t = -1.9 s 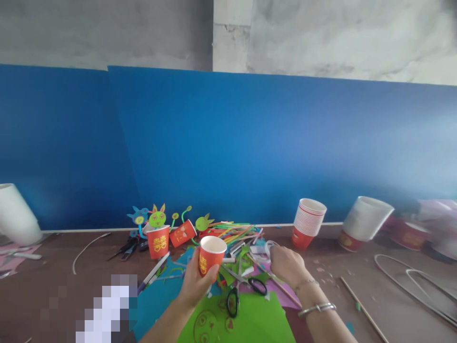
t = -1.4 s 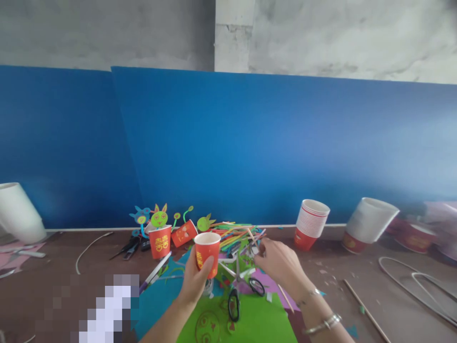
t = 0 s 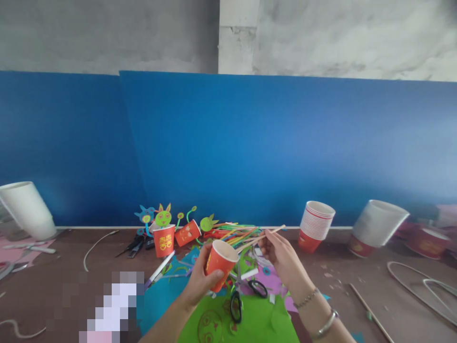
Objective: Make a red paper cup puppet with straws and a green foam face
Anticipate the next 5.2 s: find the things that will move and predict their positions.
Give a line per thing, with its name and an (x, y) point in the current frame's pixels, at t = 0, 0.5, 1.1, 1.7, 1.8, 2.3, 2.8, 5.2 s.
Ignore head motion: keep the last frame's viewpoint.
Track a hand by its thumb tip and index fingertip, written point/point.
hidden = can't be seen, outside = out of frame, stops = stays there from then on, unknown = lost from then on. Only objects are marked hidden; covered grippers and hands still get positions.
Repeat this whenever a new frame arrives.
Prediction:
red paper cup: (221, 265) (221, 262) (221, 262) (216, 260) (215, 260) (214, 261) hidden (200, 243)
thin wooden stick: (256, 240) (248, 247) (248, 246) (249, 242) (249, 243) (249, 244) (242, 246) (216, 292)
left hand: (222, 270)/(219, 246) (228, 280)/(220, 248) (230, 284)/(219, 247) (222, 275)/(211, 245) stops
right hand: (262, 229)/(261, 238) (253, 235)/(254, 241) (253, 235)/(254, 243) (258, 233)/(255, 242) (258, 233)/(255, 243) (259, 234)/(255, 244) (252, 236)/(249, 246) (216, 301)/(212, 311)

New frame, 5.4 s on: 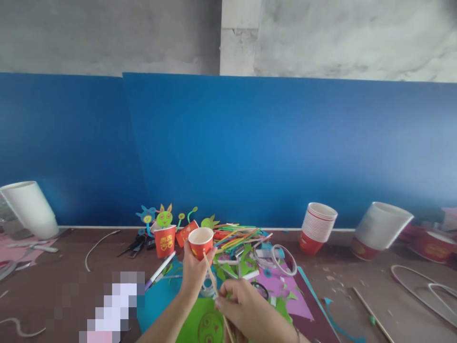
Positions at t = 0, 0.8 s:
thin wooden stick: (218, 296) (227, 300)
right hand: (219, 297)/(226, 307) (219, 274)/(217, 287)

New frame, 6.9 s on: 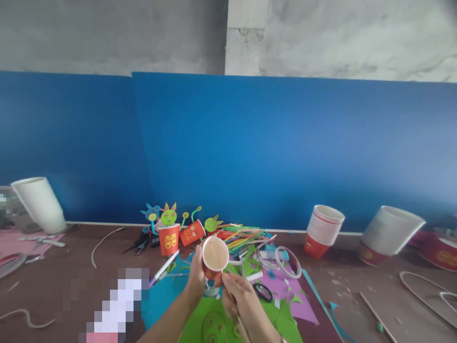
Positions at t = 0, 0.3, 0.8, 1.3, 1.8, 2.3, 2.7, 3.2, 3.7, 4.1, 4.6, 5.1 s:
red paper cup: (215, 258) (218, 254) (218, 254) (213, 251) (213, 249) (224, 261) (225, 260) (225, 260) (224, 262) (225, 263) (225, 262) (228, 266)
thin wooden stick: (235, 306) (244, 302) (241, 304) (270, 281) (286, 288) (307, 299) stops
black-handled scissors: (257, 290) (257, 290) (257, 290) (257, 290) (254, 277) (240, 273) (240, 274) (239, 276) (240, 269) (236, 277) (235, 277) (240, 275)
left hand: (201, 247)/(214, 238) (222, 261)/(213, 234) (225, 257)/(216, 238) (219, 253)/(213, 237) (219, 255)/(211, 238) (232, 273)/(223, 246) (232, 272)/(223, 246) (232, 273)/(223, 246) (234, 274)/(227, 246) (233, 277)/(227, 247) (231, 277)/(227, 247) (235, 280)/(231, 249)
right hand: (223, 269)/(217, 287) (224, 266)/(223, 282) (226, 282)/(229, 294) (269, 285)/(256, 275) (259, 278)/(244, 264) (247, 268)/(230, 258) (247, 270)/(230, 257) (248, 270)/(231, 257) (248, 272)/(231, 259) (250, 274)/(231, 263) (249, 275)/(231, 262) (248, 270)/(233, 263)

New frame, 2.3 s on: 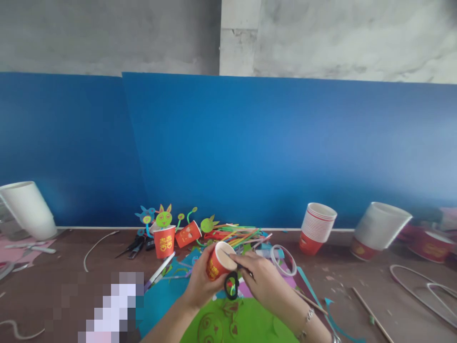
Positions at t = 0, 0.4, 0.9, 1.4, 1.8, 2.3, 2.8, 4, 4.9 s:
red paper cup: (221, 261) (221, 261) (221, 261) (221, 262) (222, 263) (222, 263) (225, 267) (215, 253) (220, 258)
thin wooden stick: (301, 295) (301, 295) (301, 295) (301, 295) (301, 295) (301, 295) (301, 295) (301, 295) (261, 297)
black-handled scissors: (236, 272) (235, 274) (235, 276) (236, 269) (232, 277) (231, 277) (236, 275) (235, 295) (235, 295)
left hand: (228, 273)/(219, 246) (228, 272)/(219, 247) (228, 273)/(219, 246) (230, 274)/(223, 246) (230, 277)/(223, 247) (227, 277)/(223, 247) (231, 280)/(227, 249) (220, 260)/(209, 240) (226, 268)/(216, 243)
right hand: (243, 268)/(226, 258) (243, 269)/(226, 257) (244, 270)/(228, 257) (244, 271)/(227, 259) (246, 274)/(228, 263) (246, 275)/(227, 262) (244, 269)/(229, 263) (279, 274)/(270, 272) (246, 276)/(246, 283)

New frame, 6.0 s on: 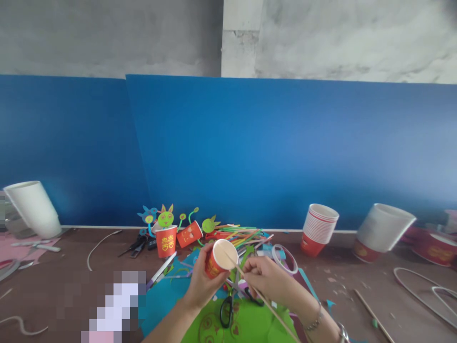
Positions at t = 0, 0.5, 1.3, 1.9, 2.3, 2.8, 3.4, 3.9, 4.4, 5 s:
red paper cup: (221, 259) (221, 259) (223, 262) (228, 266) (230, 269) (241, 274) (221, 270) (221, 270) (225, 274) (228, 289)
thin wooden stick: (260, 295) (261, 296) (258, 299) (247, 283) (237, 268) (235, 273) (292, 234) (272, 246) (269, 250) (259, 276)
left hand: (229, 270)/(218, 246) (229, 270)/(218, 246) (229, 273)/(219, 248) (232, 273)/(225, 253) (237, 279)/(228, 254) (255, 311)/(243, 260) (226, 267)/(227, 254) (214, 251)/(231, 259) (219, 252)/(236, 266) (228, 260)/(242, 294)
right hand: (245, 278)/(246, 283) (244, 278)/(246, 284) (243, 281)/(244, 285) (242, 273)/(244, 283) (241, 270)/(250, 297) (248, 242)/(253, 256) (309, 222)/(310, 235) (286, 225)/(282, 239) (252, 253)/(253, 254) (251, 288)/(261, 289)

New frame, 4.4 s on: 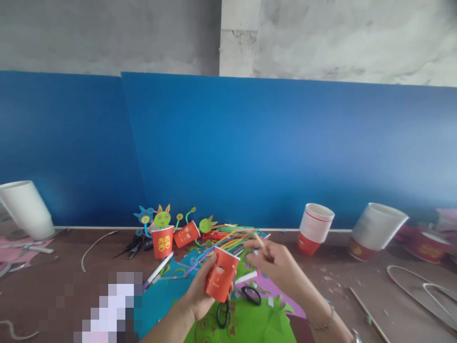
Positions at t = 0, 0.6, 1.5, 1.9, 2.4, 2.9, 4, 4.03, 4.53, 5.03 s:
red paper cup: (222, 274) (225, 289) (222, 281) (221, 279) (223, 281) (223, 282) (223, 281) (223, 281) (225, 282) (225, 263)
thin wooden stick: (265, 250) (255, 275) (267, 291) (264, 291) (251, 270) (251, 270) (251, 269) (251, 269) (250, 266) (271, 258)
left hand: (216, 252)/(233, 265) (224, 260)/(238, 294) (219, 256)/(233, 279) (217, 255)/(232, 275) (221, 256)/(233, 279) (223, 259)/(234, 279) (220, 256)/(233, 279) (220, 256)/(233, 279) (225, 269)/(235, 267) (233, 277)/(225, 248)
right hand: (248, 253)/(249, 254) (247, 288)/(258, 288) (236, 281)/(236, 280) (237, 282)/(233, 280) (241, 282)/(242, 285) (240, 282)/(252, 289) (237, 279)/(253, 284) (237, 279)/(253, 284) (241, 278)/(251, 280) (267, 232)/(263, 235)

